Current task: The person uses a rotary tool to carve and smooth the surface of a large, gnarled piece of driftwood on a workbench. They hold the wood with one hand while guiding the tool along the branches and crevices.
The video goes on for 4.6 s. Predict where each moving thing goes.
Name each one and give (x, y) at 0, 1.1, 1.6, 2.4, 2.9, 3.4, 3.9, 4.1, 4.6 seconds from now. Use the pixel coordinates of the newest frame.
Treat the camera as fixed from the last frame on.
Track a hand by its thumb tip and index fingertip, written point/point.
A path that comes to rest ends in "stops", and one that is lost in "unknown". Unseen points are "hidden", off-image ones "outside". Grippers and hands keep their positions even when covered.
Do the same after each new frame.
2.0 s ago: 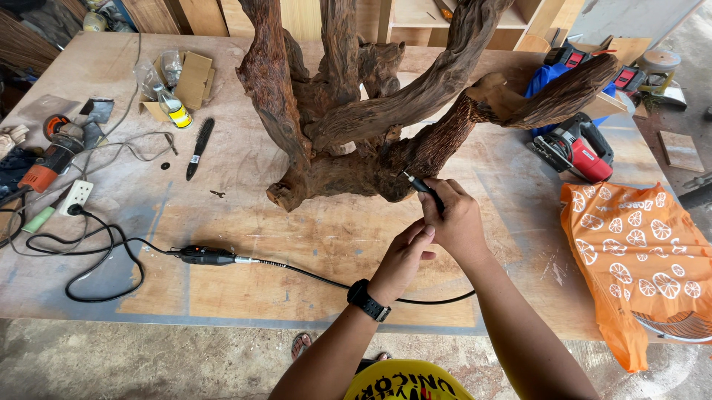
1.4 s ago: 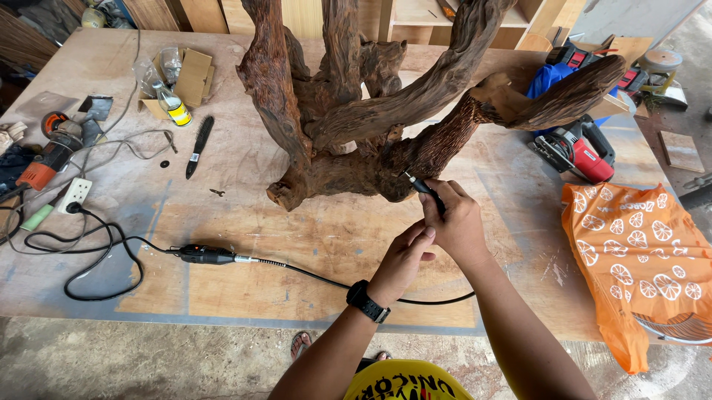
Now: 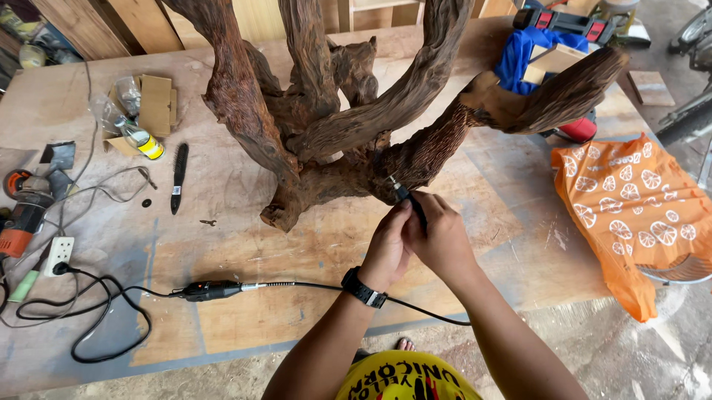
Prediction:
black rotary tool handpiece with flexible shaft: (409, 201) (409, 197) (408, 198) (408, 197) (400, 194) (396, 191) stops
left hand: (410, 203)/(419, 195) (412, 198)/(423, 190) (412, 200)/(422, 194) (411, 201)/(421, 192) (404, 197)/(412, 195) (399, 193)/(406, 191) (398, 193)/(404, 192) stops
right hand: (411, 211)/(409, 197) (410, 205)/(406, 189) (411, 208)/(406, 193) (410, 207)/(404, 191) (405, 206)/(399, 188) (399, 202)/(395, 187) stops

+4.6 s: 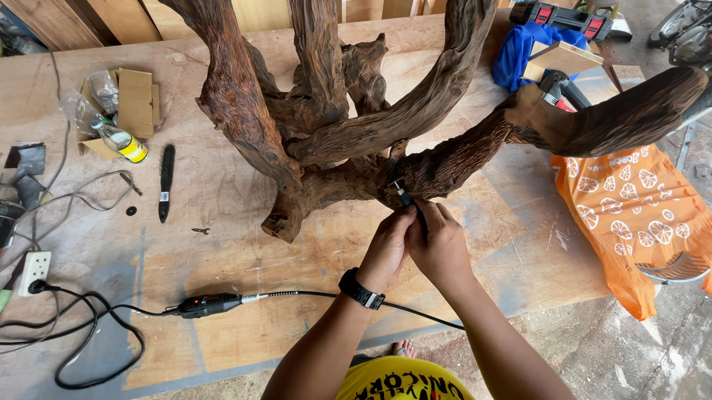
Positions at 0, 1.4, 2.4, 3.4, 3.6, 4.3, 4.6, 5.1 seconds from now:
black rotary tool handpiece with flexible shaft: (412, 204) (412, 205) (412, 207) (416, 209) (415, 209) (415, 213) (426, 219) (432, 213)
left hand: (415, 211)/(420, 208) (420, 206)/(424, 206) (417, 211)/(425, 207) (420, 212)/(427, 206) (421, 212)/(426, 207) (421, 216)/(429, 210) (432, 218)/(441, 209) (438, 212)/(443, 200)
right hand: (416, 217)/(412, 202) (417, 217)/(413, 202) (417, 219)/(412, 204) (421, 223)/(417, 206) (421, 223)/(417, 205) (422, 225)/(415, 208) (432, 227)/(424, 215) (441, 220)/(433, 211)

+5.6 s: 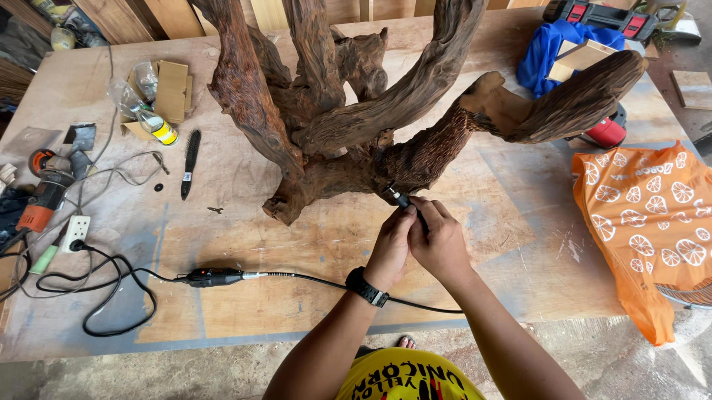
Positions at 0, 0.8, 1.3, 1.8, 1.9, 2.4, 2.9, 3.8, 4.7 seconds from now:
black rotary tool handpiece with flexible shaft: (408, 204) (403, 205) (401, 208) (400, 208) (400, 208) (398, 207) (395, 207) stops
right hand: (414, 215)/(407, 200) (408, 214)/(401, 200) (406, 217)/(399, 203) (404, 216)/(398, 203) (403, 216)/(397, 203) (403, 216)/(397, 201) (399, 214)/(393, 203) stops

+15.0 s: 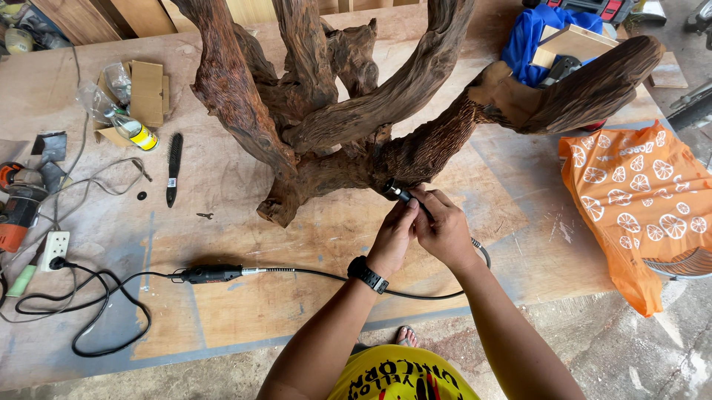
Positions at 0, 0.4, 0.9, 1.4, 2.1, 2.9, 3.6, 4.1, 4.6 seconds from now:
black rotary tool handpiece with flexible shaft: (411, 199) (411, 199) (411, 199) (397, 202) (363, 161) (353, 163) (348, 161) stops
left hand: (415, 198)/(420, 184) (416, 197)/(420, 183) (416, 198)/(422, 184) (397, 208)/(405, 196) (411, 321)/(424, 310) (347, 306)/(348, 296) (330, 179)/(340, 174) (342, 166)/(347, 161) (345, 162)/(350, 157)
right hand: (416, 207)/(408, 191) (416, 206)/(408, 190) (416, 206)/(409, 191) (402, 212)/(395, 196) (364, 174)/(370, 152) (352, 172)/(358, 156) (348, 168)/(355, 155) stops

